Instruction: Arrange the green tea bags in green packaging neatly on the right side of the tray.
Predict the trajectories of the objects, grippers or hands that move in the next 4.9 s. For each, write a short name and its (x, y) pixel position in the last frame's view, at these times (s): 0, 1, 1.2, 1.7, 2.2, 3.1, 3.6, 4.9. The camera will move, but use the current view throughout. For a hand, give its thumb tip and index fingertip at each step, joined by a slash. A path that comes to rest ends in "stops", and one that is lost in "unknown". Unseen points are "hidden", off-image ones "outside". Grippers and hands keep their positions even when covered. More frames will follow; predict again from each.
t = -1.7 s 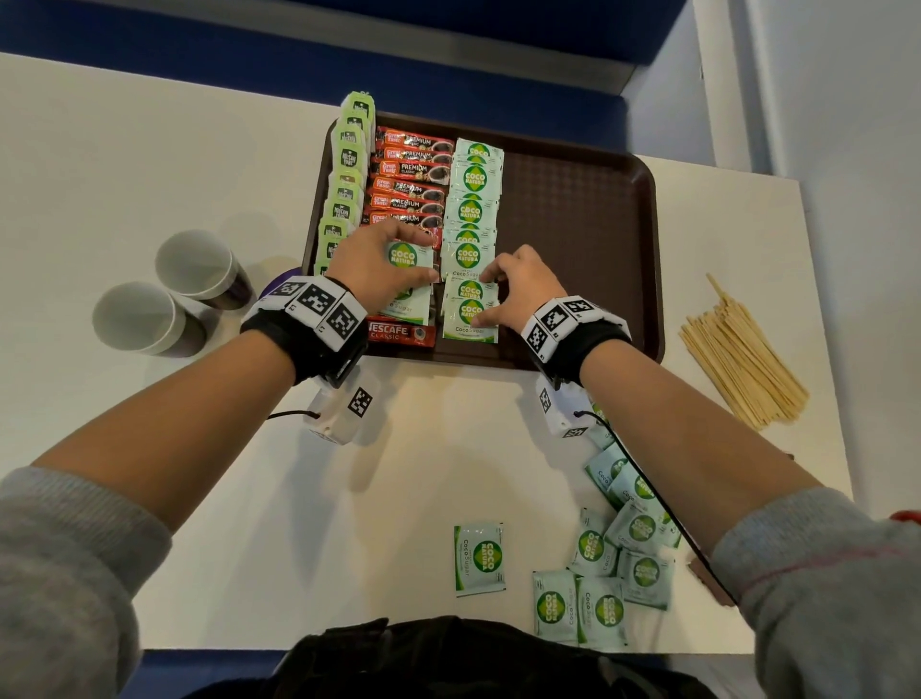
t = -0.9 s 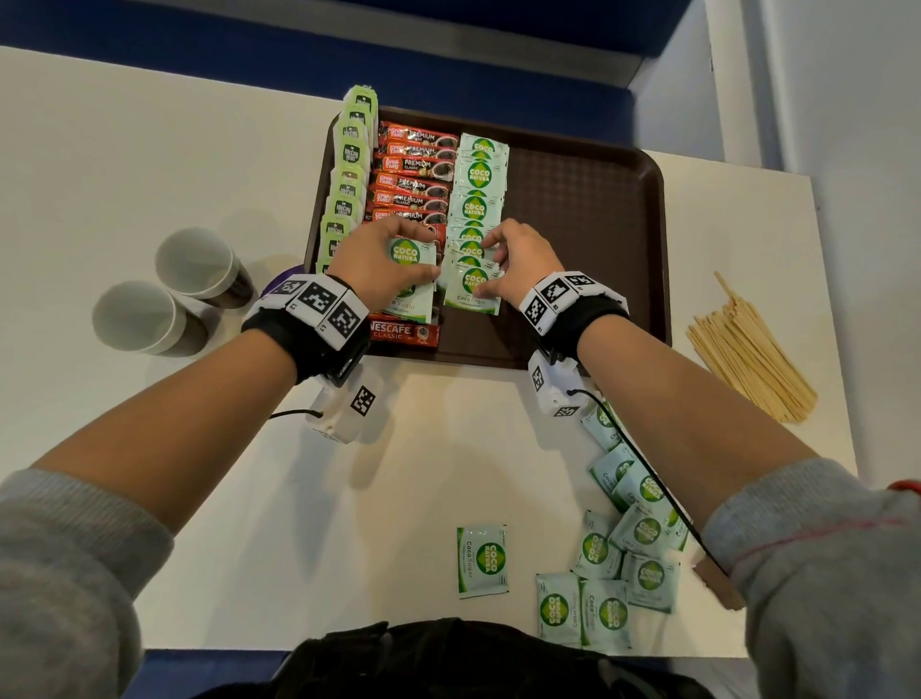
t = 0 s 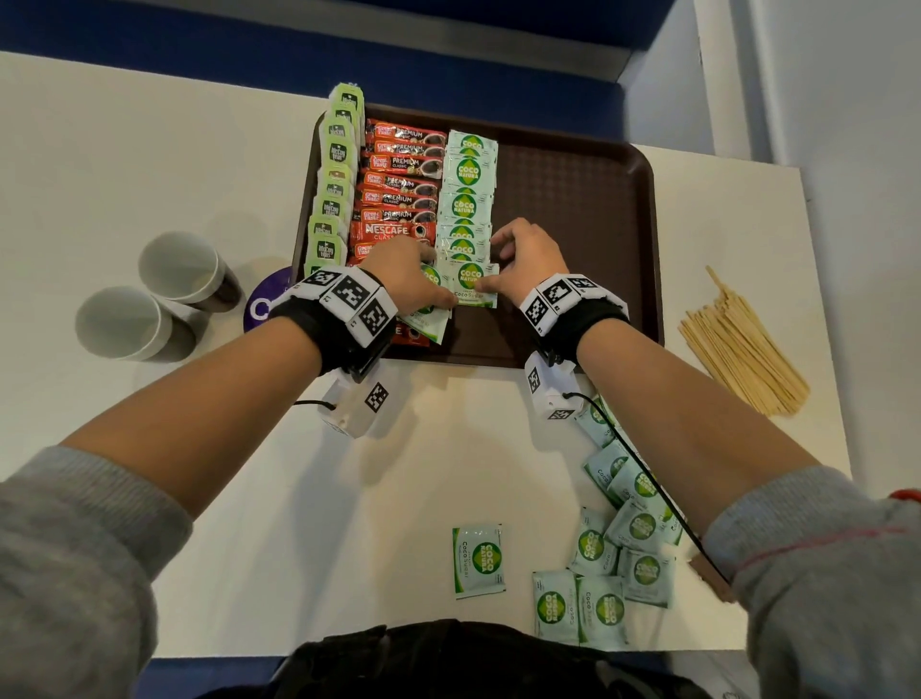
green Coco Natura sachet: (430, 281) (421, 289) (418, 304) (416, 308) (423, 305) (426, 266) (464, 298) (462, 325)
green Coco Natura sachet: (427, 319) (415, 326) (405, 338) (400, 341) (407, 340) (423, 316) (407, 308) (414, 303)
left hand: (457, 295)/(435, 256) (447, 307)/(432, 264) (440, 325)/(422, 270) (433, 329)/(416, 253) (438, 327)/(423, 244) (458, 292)/(429, 224) (431, 272)/(413, 247) (429, 284)/(419, 249)
right hand: (471, 287)/(492, 248) (470, 284)/(496, 245) (472, 284)/(498, 245) (474, 283)/(498, 247) (473, 282)/(497, 248) (431, 250)/(447, 262) (475, 299)/(484, 284) (466, 349)/(466, 302)

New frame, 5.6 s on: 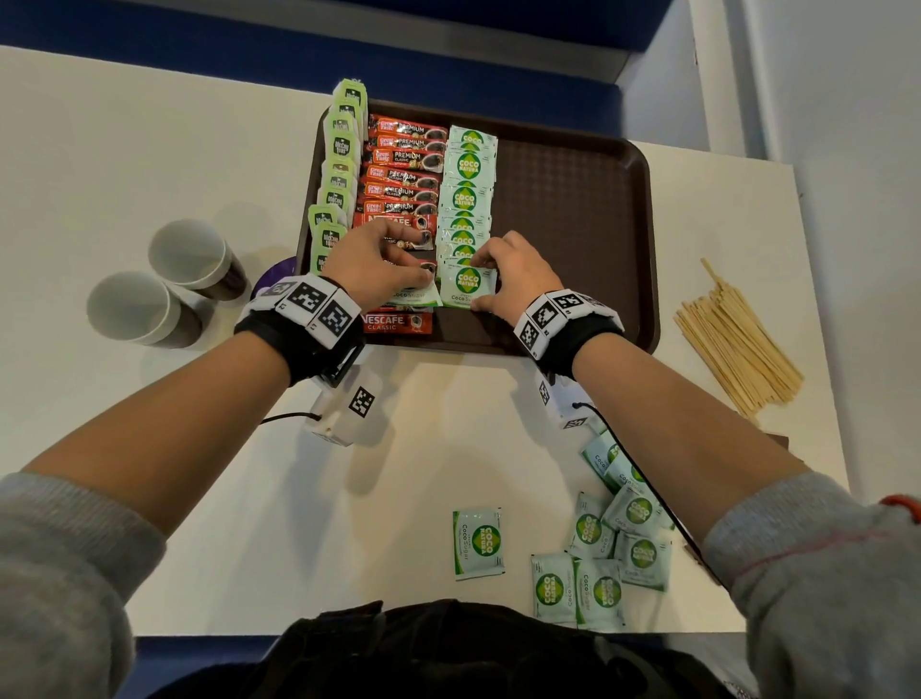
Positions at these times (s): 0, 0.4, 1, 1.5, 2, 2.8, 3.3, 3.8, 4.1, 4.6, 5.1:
green Coco Natura sachet: (417, 293) (425, 282) (463, 296) (471, 301) (462, 304) (462, 308) (460, 300) (460, 302) stops
green Coco Natura sachet: (478, 542) (478, 542) (478, 542) (478, 542) (478, 542) (478, 542) (478, 542) (478, 542) (478, 542) (481, 544) (526, 531)
small bunch of green sachets: (639, 533) (639, 533) (639, 533) (639, 533) (639, 533) (639, 533) (639, 533) (639, 533) (639, 533) (639, 533) (623, 511)
left hand: (431, 276)/(420, 242) (437, 294)/(425, 243) (443, 286)/(434, 265) (451, 282)/(437, 248) (452, 289)/(444, 261) (442, 294)/(445, 256) (438, 276)/(442, 251) (444, 280)/(439, 246) (473, 307)/(461, 279) (493, 559)/(504, 480) (532, 544)/(536, 503)
right hand: (470, 305)/(475, 263) (471, 304)/(478, 264) (468, 289)/(469, 277) (480, 304)/(496, 262) (475, 298)/(490, 281) (479, 303)/(492, 280) (476, 297)/(489, 275) (473, 299)/(489, 273) (483, 307)/(494, 285) (585, 553)/(569, 452) (619, 553)/(602, 456)

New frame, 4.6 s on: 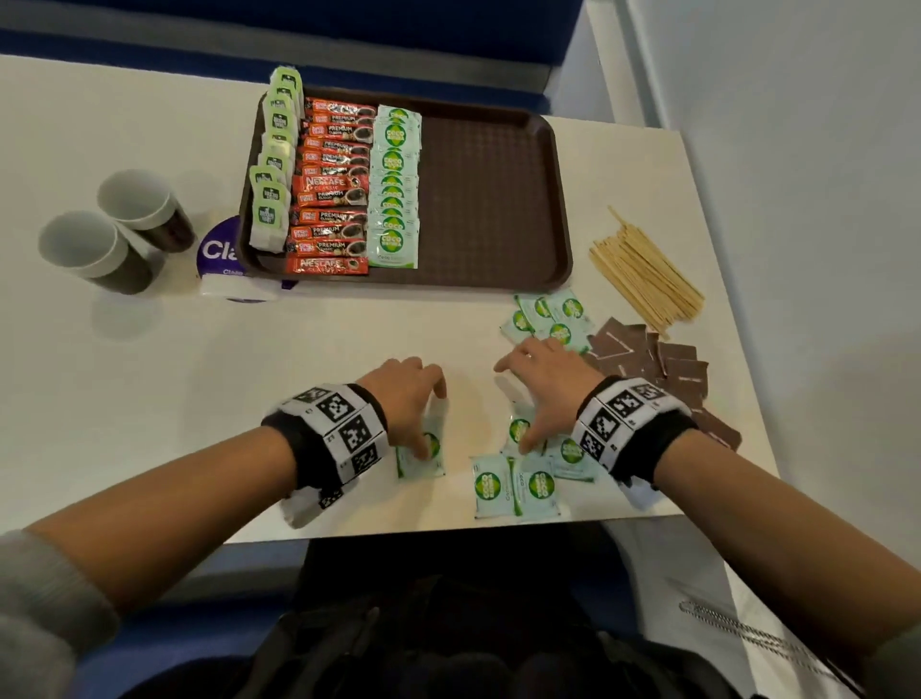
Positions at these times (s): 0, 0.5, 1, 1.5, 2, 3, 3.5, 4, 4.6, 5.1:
green Coco Natura sachet: (420, 448) (461, 434) hidden hidden hidden hidden hidden hidden hidden hidden
green Coco Natura sachet: (492, 486) (492, 486) (509, 496) (499, 489) hidden hidden hidden hidden hidden hidden
green Coco Natura sachet: (520, 431) (520, 431) (508, 417) (498, 405) (489, 391) (490, 379) (490, 379) (490, 379) (497, 378) (538, 376)
bunch of green sachets: hidden hidden hidden hidden (486, 453) (461, 425) (457, 411) (453, 392) (465, 377) (505, 368)
small bunch of green sachets: (567, 450) (557, 425) (549, 415) (543, 404) (553, 432) (535, 469) (534, 465) (534, 460) (524, 468) (528, 449)
left hand: (430, 457)/(440, 394) (468, 444)/(471, 413) (506, 516)/(554, 440) (500, 492)/(548, 456) (491, 463)/(504, 427) (476, 460)/(453, 411) (456, 440)/(439, 391) (449, 415)/(430, 377) (450, 401)/(449, 369) (516, 403)/(486, 347)
right hand: (516, 446)/(498, 366) (551, 452)/(529, 369) (548, 442)/(531, 371) (542, 427)/(537, 374) (549, 459)/(538, 425) (548, 484)/(524, 442) (543, 474)/(524, 442) (544, 466)/(541, 453) (537, 471)/(528, 455) (544, 452)/(542, 448)

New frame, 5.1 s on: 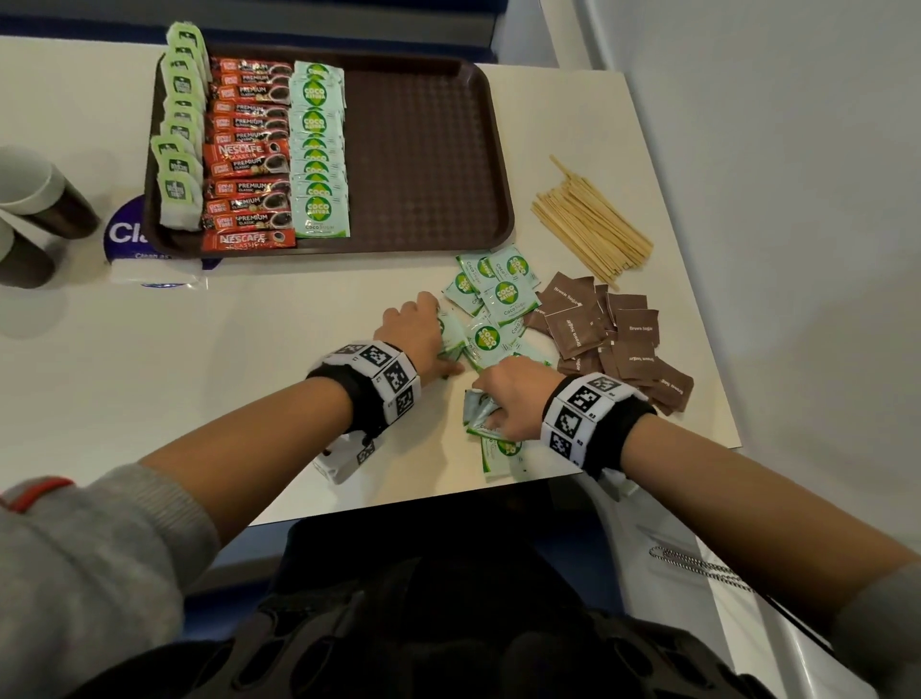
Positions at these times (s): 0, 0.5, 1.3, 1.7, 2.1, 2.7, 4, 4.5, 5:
green Coco Natura sachet: (504, 451) (455, 377) hidden hidden hidden hidden hidden hidden hidden
bunch of green sachets: (450, 333) (414, 304) (306, 218) (279, 188) (269, 177) (254, 168) (219, 171) (222, 177) (252, 198)
small bunch of green sachets: (482, 414) (462, 335) (354, 192) (333, 177) hidden hidden hidden hidden hidden
green Coco Natura sachet: hidden hidden hidden hidden (283, 162) (277, 142) (316, 210) stops
green Coco Natura sachet: hidden hidden hidden hidden hidden hidden (214, 145) (218, 150) (263, 169)
left hand: (464, 368)/(430, 313) (429, 332)/(409, 305) (306, 168)/(316, 193) (247, 127)/(312, 152) (260, 144)/(291, 151) (258, 155)/(261, 139) (220, 162)/(209, 147) (224, 169)/(213, 151) (260, 188)/(249, 160)
right hand: (493, 414)/(492, 411) (451, 345)/(454, 333) (332, 196)/(336, 176) (310, 176)/(329, 150) (278, 165)/(280, 122) (280, 143)/(302, 154) (337, 216)/(331, 197) (336, 227)/(334, 191) (254, 153)/(265, 144)

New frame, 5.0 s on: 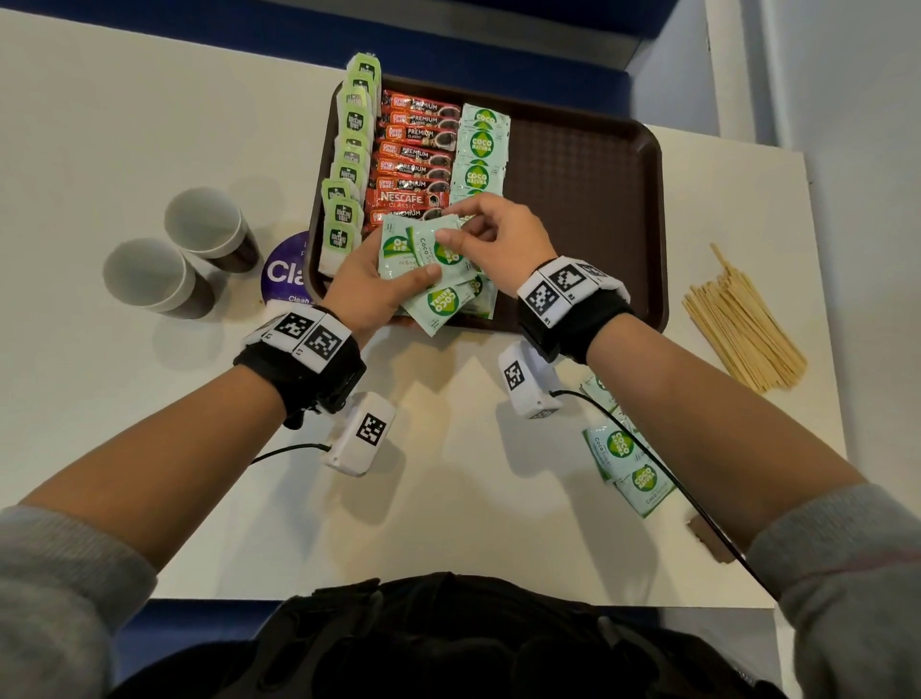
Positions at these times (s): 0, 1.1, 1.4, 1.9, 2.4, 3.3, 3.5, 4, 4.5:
bunch of green sachets: (424, 274) (384, 236) (389, 242) (406, 245) (415, 211) (422, 121) (422, 114) (426, 123) (425, 123)
green Coco Natura sachet: (445, 251) (470, 293) stops
green Coco Natura sachet: hidden (407, 261) (410, 267) (428, 270) (474, 232) (507, 96) (502, 95) (489, 111) (484, 111)
green Coco Natura sachet: hidden (363, 206) (370, 212) (387, 213) (409, 187) (412, 100) (413, 90) (416, 99) (416, 101)
left hand: (436, 267)/(428, 234) (402, 235)/(384, 201) (405, 241)/(387, 207) (424, 242)/(406, 210) (433, 192)/(430, 176) (441, 112)/(428, 108) (448, 99)/(427, 102) (445, 115)/(430, 109) (444, 113)/(430, 108)
right hand: (436, 230)/(444, 216) (482, 281)/(475, 267) (479, 286)/(472, 269) (449, 235)/(459, 242) (462, 213)/(457, 196) (527, 93)/(517, 76) (522, 80)/(507, 69) (514, 94)/(498, 89) (499, 98)/(500, 87)

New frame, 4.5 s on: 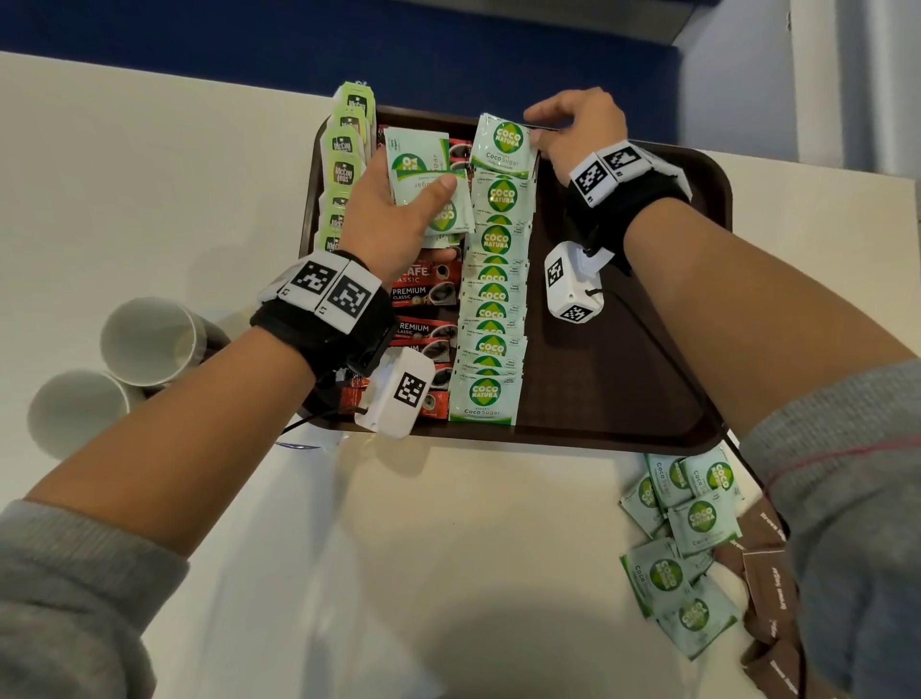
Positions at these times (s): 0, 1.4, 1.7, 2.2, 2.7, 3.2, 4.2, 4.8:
bunch of green sachets: (429, 183) (458, 237) (445, 237) (440, 223) (428, 232) (426, 236) (430, 238) (443, 231)
green Coco Natura sachet: (416, 156) (444, 186) (474, 166) (498, 140) (508, 156) stops
left hand: (452, 174)/(435, 160) (482, 225)/(456, 188) (464, 213)/(446, 195) (452, 181)/(452, 171) (452, 194)/(443, 181) (449, 201)/(437, 188) (441, 202)/(431, 184) (468, 187)/(444, 182)
right hand: (524, 130)/(526, 113) (446, 181)/(457, 170) (487, 158)/(499, 143) (508, 131)/(511, 126) (527, 162)/(535, 162) (529, 141)/(531, 140) (527, 167)/(540, 149) (462, 181)/(482, 196)

